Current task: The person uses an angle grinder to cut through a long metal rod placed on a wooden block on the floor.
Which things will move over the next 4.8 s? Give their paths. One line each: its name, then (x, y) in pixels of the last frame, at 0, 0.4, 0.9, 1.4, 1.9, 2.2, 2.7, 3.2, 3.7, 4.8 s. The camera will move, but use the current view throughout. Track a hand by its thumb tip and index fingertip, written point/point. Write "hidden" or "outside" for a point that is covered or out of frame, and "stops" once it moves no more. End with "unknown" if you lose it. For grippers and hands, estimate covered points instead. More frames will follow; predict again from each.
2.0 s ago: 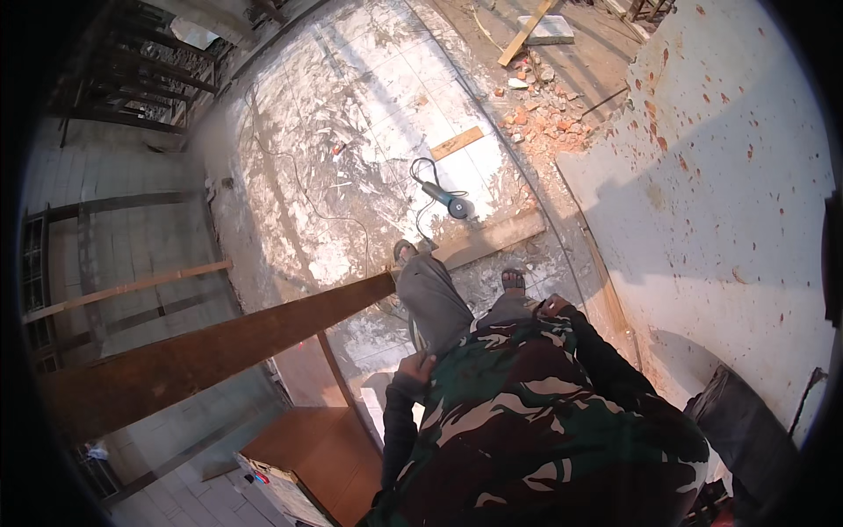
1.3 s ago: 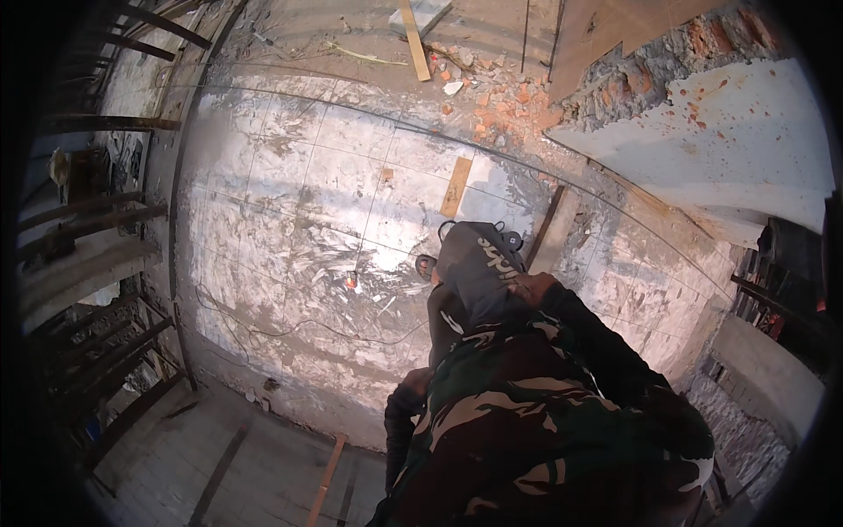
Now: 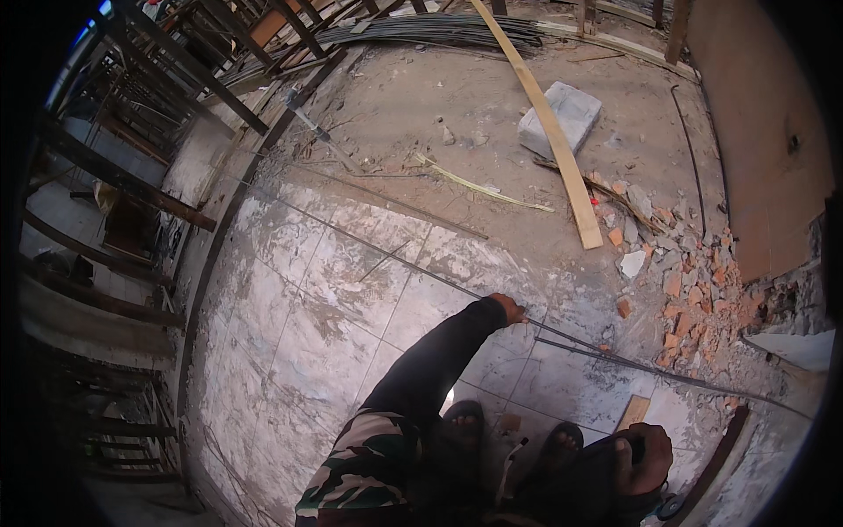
long metal rod: (529, 321) (560, 331) (591, 343) (503, 385) (490, 370) (649, 421) (681, 452) (689, 448) (470, 377) (532, 313)
left hand: (523, 319)/(514, 312) (373, 274)/(368, 259) (510, 320)/(510, 308) (520, 343)/(503, 333) (419, 311)/(414, 300) (481, 347)/(485, 331) (437, 321)/(430, 315) (430, 316)/(439, 291) (476, 370)/(466, 356) (467, 312)/(462, 280)
right hand: (621, 438)/(636, 429) (630, 441)/(646, 433) (635, 466)/(651, 460) (660, 395)/(679, 383) (623, 404)/(634, 403) (551, 377)/(560, 373) (643, 425)/(670, 414) (649, 429)/(670, 419) (663, 436)/(675, 443) (647, 378)/(662, 393)

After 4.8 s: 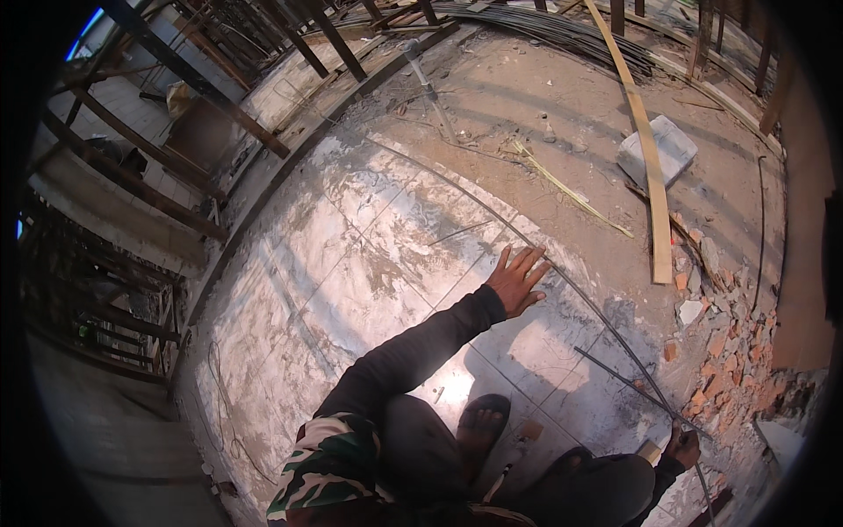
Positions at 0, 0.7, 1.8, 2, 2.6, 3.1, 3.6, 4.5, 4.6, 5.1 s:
long metal rod: (606, 320) (641, 366) (564, 393) (546, 378) (580, 402) (572, 387) (522, 327) (549, 364) (559, 375) (553, 377)
short metal rod: (645, 394) (645, 394) (645, 394) (645, 394) (659, 412) (657, 472) (618, 435) (619, 451) (620, 458) (633, 457)
left hand: (549, 297)/(554, 264) (582, 327)/(603, 312) (438, 274)/(444, 265) (480, 306)/(499, 294) (527, 351)/(531, 344) (501, 310)/(494, 299) (493, 304)/(502, 288) (514, 328)/(509, 322) (517, 330)/(510, 324) (521, 343)/(512, 336)
right hand: (677, 424)/(684, 443) (648, 437)/(670, 430) (600, 433)/(611, 433) (626, 409)/(633, 402) (659, 425)/(664, 414) (651, 476)/(657, 462) (614, 433)/(616, 426) (615, 460)/(617, 450) (616, 464)/(618, 456) (627, 461)/(632, 451)

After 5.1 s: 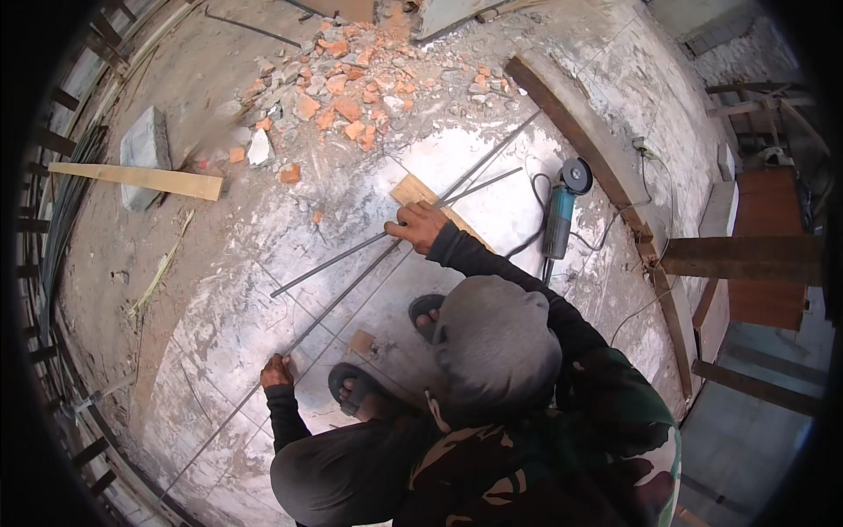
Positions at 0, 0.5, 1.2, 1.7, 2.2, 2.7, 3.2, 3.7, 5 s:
long metal rod: (323, 316) (318, 318) (330, 303) (276, 252) (316, 303) (304, 290) (305, 294) (312, 287) (304, 286)
short metal rod: (402, 227) (395, 230) (404, 230) (409, 228) (405, 238) (431, 234) (456, 181) (459, 176) (440, 162)
left hand: (285, 357)/(280, 364) (277, 364)/(272, 370) (270, 367)/(264, 376) (234, 321)/(231, 330) (271, 353)/(267, 360) (262, 342)/(258, 342) (263, 346)/(261, 341) (273, 338)/(272, 331) (266, 334)/(266, 324)
right hand: (407, 232)/(392, 232) (397, 237)/(381, 236) (408, 234)/(389, 231) (417, 230)/(399, 225) (406, 245)/(387, 243) (427, 241)/(410, 239) (458, 187)/(448, 181) (451, 173)/(463, 172) (443, 157)/(445, 161)

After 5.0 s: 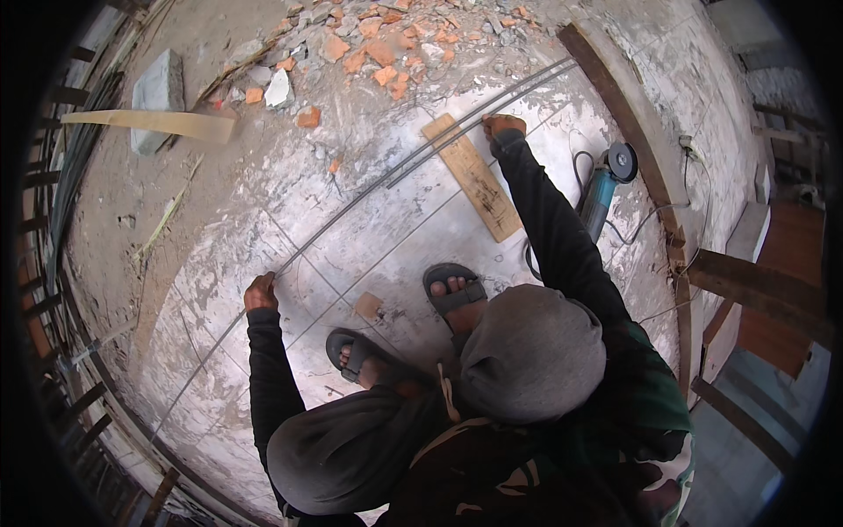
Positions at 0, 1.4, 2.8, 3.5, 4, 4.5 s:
long metal rod: (316, 237) (341, 217) (234, 326) (275, 278) (311, 241) (310, 252)
small flat wooden block: (472, 177) (467, 165) (409, 214) (410, 212) (405, 205) (405, 205)
left hand: (271, 284)/(271, 275) (361, 187)/(358, 181) (421, 163)/(407, 154) (411, 163)/(405, 156) (347, 167)/(345, 158) (265, 298)/(261, 287)
right hand: (481, 117)/(484, 122) (480, 212)/(502, 174) (424, 259)/(443, 228) (419, 254)/(442, 221) (486, 112)/(500, 98) (476, 133)/(474, 146)

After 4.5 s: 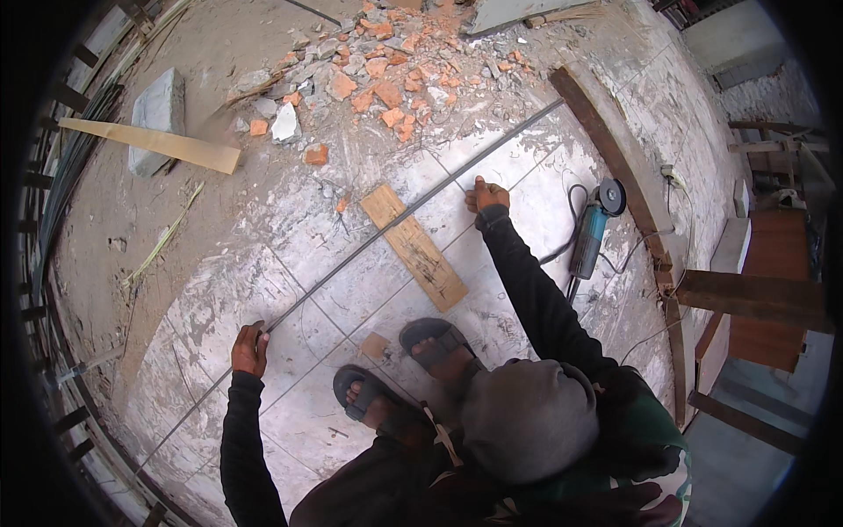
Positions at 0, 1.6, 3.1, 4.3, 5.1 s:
long metal rod: (310, 292) (322, 277) (322, 277) (320, 287) (337, 279)
teal angle grinder: (593, 229) (618, 256) (589, 266) (476, 236) (440, 223)
left hand: (265, 337)/(261, 326) (513, 275)/(522, 248) (557, 325)/(551, 291) (273, 323)/(264, 308) (289, 309)/(262, 294)
right hand: (474, 176)/(471, 189) (602, 265)/(607, 259) (621, 281)/(574, 256) (476, 269)/(485, 204) (450, 258)/(447, 195)

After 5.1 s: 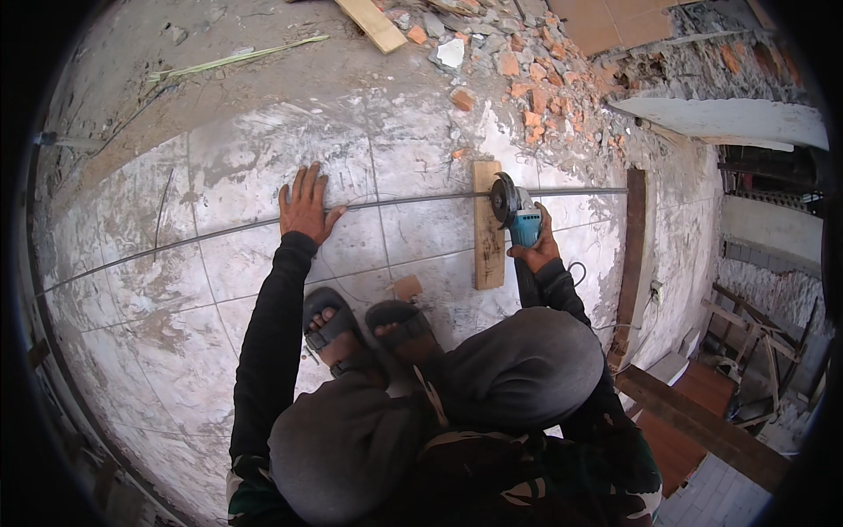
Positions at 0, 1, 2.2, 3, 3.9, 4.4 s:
long metal rod: (353, 206) (364, 208) (373, 203) (367, 207) (355, 209) (358, 208)
teal angle grinder: (522, 221) (520, 206) (520, 202) (518, 203) (507, 215) (513, 204)
left hand: (340, 207)/(322, 176) (346, 210)/(329, 207) (349, 211)/(331, 212) stops

